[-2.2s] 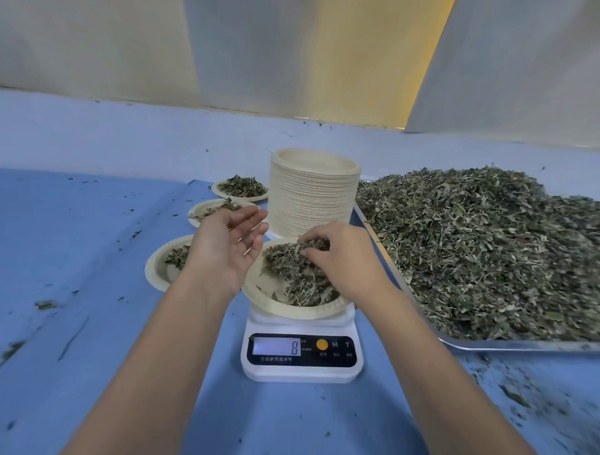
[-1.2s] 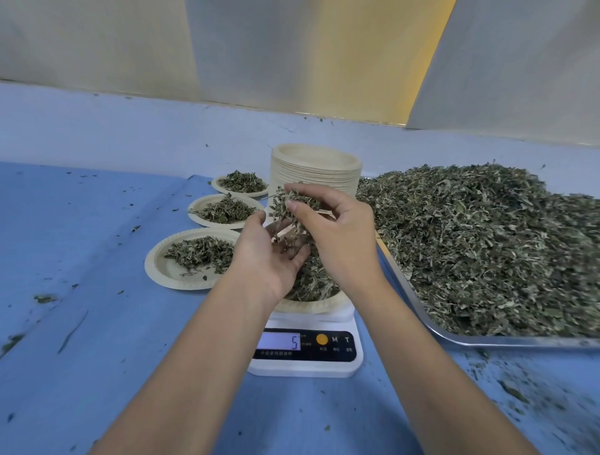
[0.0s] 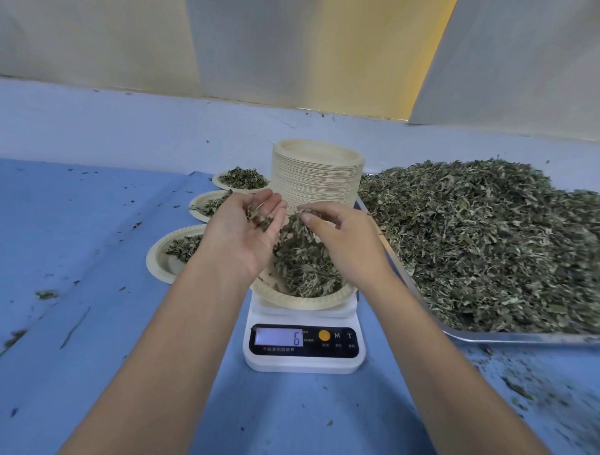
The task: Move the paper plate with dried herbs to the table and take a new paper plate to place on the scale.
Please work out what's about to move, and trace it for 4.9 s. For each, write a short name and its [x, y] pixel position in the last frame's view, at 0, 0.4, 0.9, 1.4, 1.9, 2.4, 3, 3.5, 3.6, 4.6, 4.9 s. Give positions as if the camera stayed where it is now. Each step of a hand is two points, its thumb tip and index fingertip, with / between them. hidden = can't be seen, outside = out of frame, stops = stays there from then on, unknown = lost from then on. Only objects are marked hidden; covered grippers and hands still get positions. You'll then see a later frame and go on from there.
small bunch of dried herbs: [298, 228] [314, 208] [296, 204] [261, 209] [250, 204] [252, 209] [249, 212] [281, 227] [284, 227] [386, 208] [452, 241]
left hand: [261, 196]/[274, 191] [257, 202]/[273, 195] [273, 199]/[292, 195] [258, 189]/[269, 184] [245, 182]/[260, 176] [246, 188]/[260, 183] [244, 193]/[258, 188] [278, 208]/[299, 205] [286, 209]/[303, 207] [376, 204]/[392, 193] [434, 230]/[457, 226]
right hand: [303, 211]/[297, 205] [323, 200]/[316, 189] [307, 196]/[300, 180] [310, 196]/[303, 178] [293, 215]/[279, 207] [287, 218]/[286, 221] [317, 219]/[307, 211] [276, 227]/[275, 200] [283, 231]/[278, 209] [378, 209]/[367, 198] [468, 212]/[438, 222]

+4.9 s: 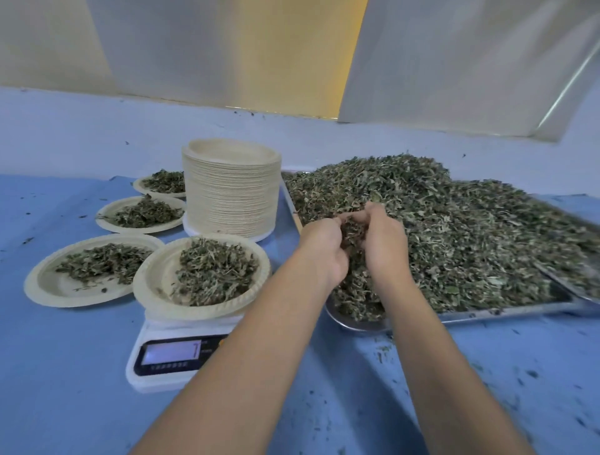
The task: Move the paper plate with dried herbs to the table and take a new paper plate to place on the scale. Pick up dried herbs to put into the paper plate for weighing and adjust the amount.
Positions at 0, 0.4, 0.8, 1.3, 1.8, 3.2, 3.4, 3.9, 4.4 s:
paper plate with dried herbs: [202, 276] [202, 276] [202, 276] [202, 276] [198, 275] outside outside outside outside
left hand: [340, 225]/[356, 220] [342, 210]/[359, 222] [317, 211]/[333, 213] [112, 245]/[127, 223] [134, 262]/[147, 245] outside outside outside [125, 209]/[139, 205]
right hand: [368, 205]/[337, 217] [368, 222]/[351, 215] [335, 224]/[327, 212] [270, 238]/[265, 254] [266, 251]/[270, 261] [83, 330]/[113, 321] [84, 333]/[113, 322] [82, 311]/[111, 314] [211, 155]/[206, 142]

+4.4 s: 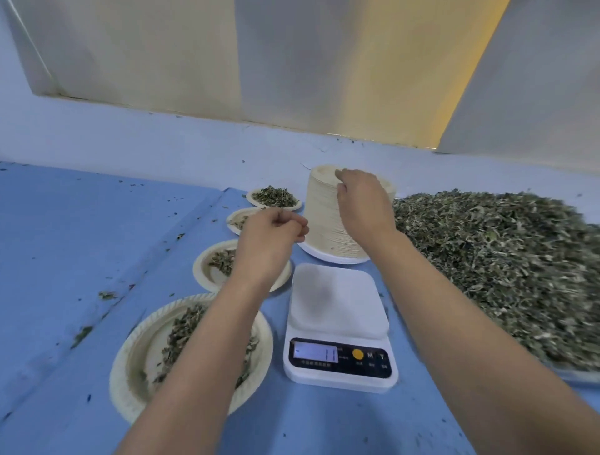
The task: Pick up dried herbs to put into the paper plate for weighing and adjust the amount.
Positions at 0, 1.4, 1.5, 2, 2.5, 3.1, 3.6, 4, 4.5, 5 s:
beige paper plate: [352, 179] [329, 200] [334, 213] [339, 274] [334, 289] [341, 291] stops
handful of dried herbs: hidden hidden hidden hidden hidden hidden [461, 319] [463, 296] [424, 234] [357, 280]
left hand: [291, 225]/[306, 223] [280, 204]/[286, 226] [284, 216]/[290, 233] [278, 241]/[289, 272] [276, 259]/[287, 276] [373, 263]/[390, 279] [424, 282]/[439, 299] [408, 272]/[425, 289] [311, 225]/[333, 223] [297, 219]/[317, 219]
right hand: [348, 184]/[341, 171] [324, 253]/[316, 238] [332, 238]/[333, 215] [400, 246]/[403, 289] [391, 263]/[399, 300] [455, 317]/[431, 285] [447, 323]/[423, 305] [458, 299]/[439, 290] [396, 238]/[392, 216] [339, 259]/[339, 279]

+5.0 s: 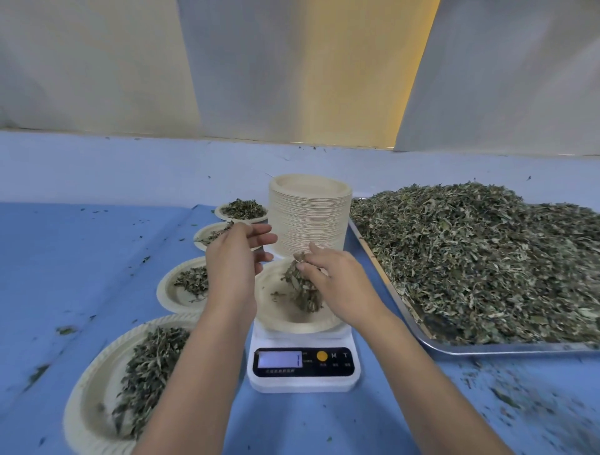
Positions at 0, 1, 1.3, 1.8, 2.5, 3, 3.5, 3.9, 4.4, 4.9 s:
handful of dried herbs: hidden hidden hidden [399, 281] [400, 272] [419, 260] [322, 235] [303, 270] [316, 257] [325, 242]
left hand: [248, 231]/[268, 229] [293, 241]/[316, 242] [296, 243]/[320, 246] [297, 245]/[319, 247] [300, 249]/[320, 251] [298, 247]/[318, 250] [249, 239]/[270, 237] [250, 241]/[270, 240] stops
right hand: [298, 265]/[298, 284] [398, 263]/[385, 244] [393, 275]/[394, 276] [402, 282]/[393, 279] [423, 274]/[405, 263] [424, 262]/[422, 249] [334, 240]/[326, 222] [317, 270]/[297, 246] [322, 249]/[313, 236] [328, 237]/[326, 218]

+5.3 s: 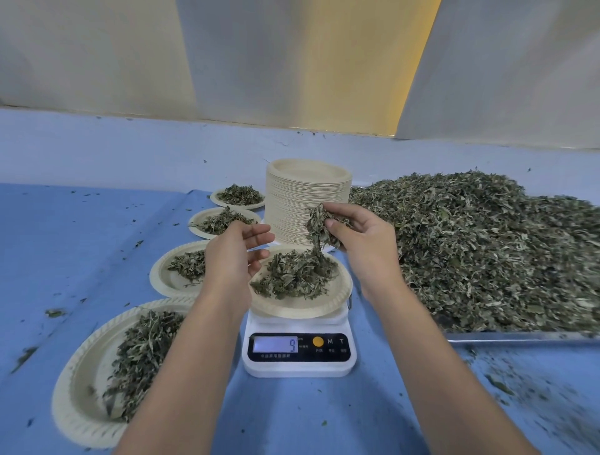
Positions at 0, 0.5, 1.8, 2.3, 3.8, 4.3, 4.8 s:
handful of dried herbs: [322, 226] [316, 235] [324, 230] [364, 240] hidden hidden hidden
small clump of dried herbs: hidden hidden hidden hidden hidden [303, 252] [283, 239]
left hand: [247, 230]/[268, 229] [247, 233]/[268, 232] [256, 237]/[276, 234] [293, 226]/[313, 225] [254, 223]/[274, 223] [251, 231]/[271, 229] [266, 219]/[302, 222]
right hand: [327, 222]/[325, 203] [317, 229]/[314, 211] [326, 217]/[317, 201] [369, 227]/[354, 218] [295, 256]/[292, 233] [303, 245]/[297, 238] [289, 232]/[282, 214]

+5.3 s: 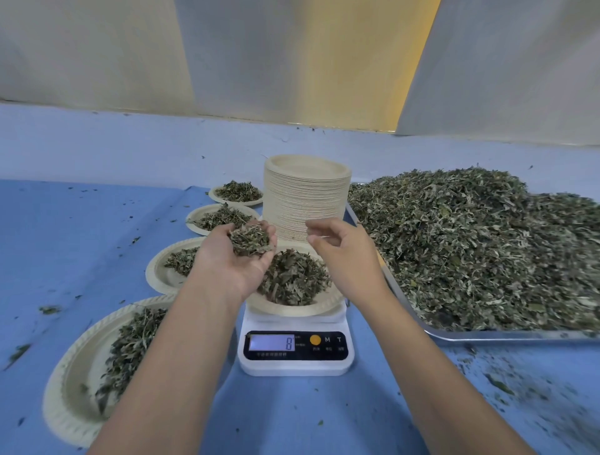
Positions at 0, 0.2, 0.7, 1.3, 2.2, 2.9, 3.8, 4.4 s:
small clump of dried herbs: [250, 239] [247, 241] [250, 243] [263, 251] [257, 248] stops
pinch of dried herbs: hidden hidden [295, 263] [297, 218] [304, 227] [300, 233] [305, 223] [315, 217]
left hand: [240, 222]/[264, 220] [238, 223]/[261, 218] [241, 225]/[263, 220] [257, 229]/[274, 229] [248, 227]/[267, 226] stops
right hand: [309, 232]/[304, 219] [300, 245]/[297, 232] [293, 262]/[287, 247] [309, 217]/[304, 200] [315, 221]/[310, 209] [311, 227]/[308, 218] [316, 222]/[317, 214] [318, 215]/[317, 210]

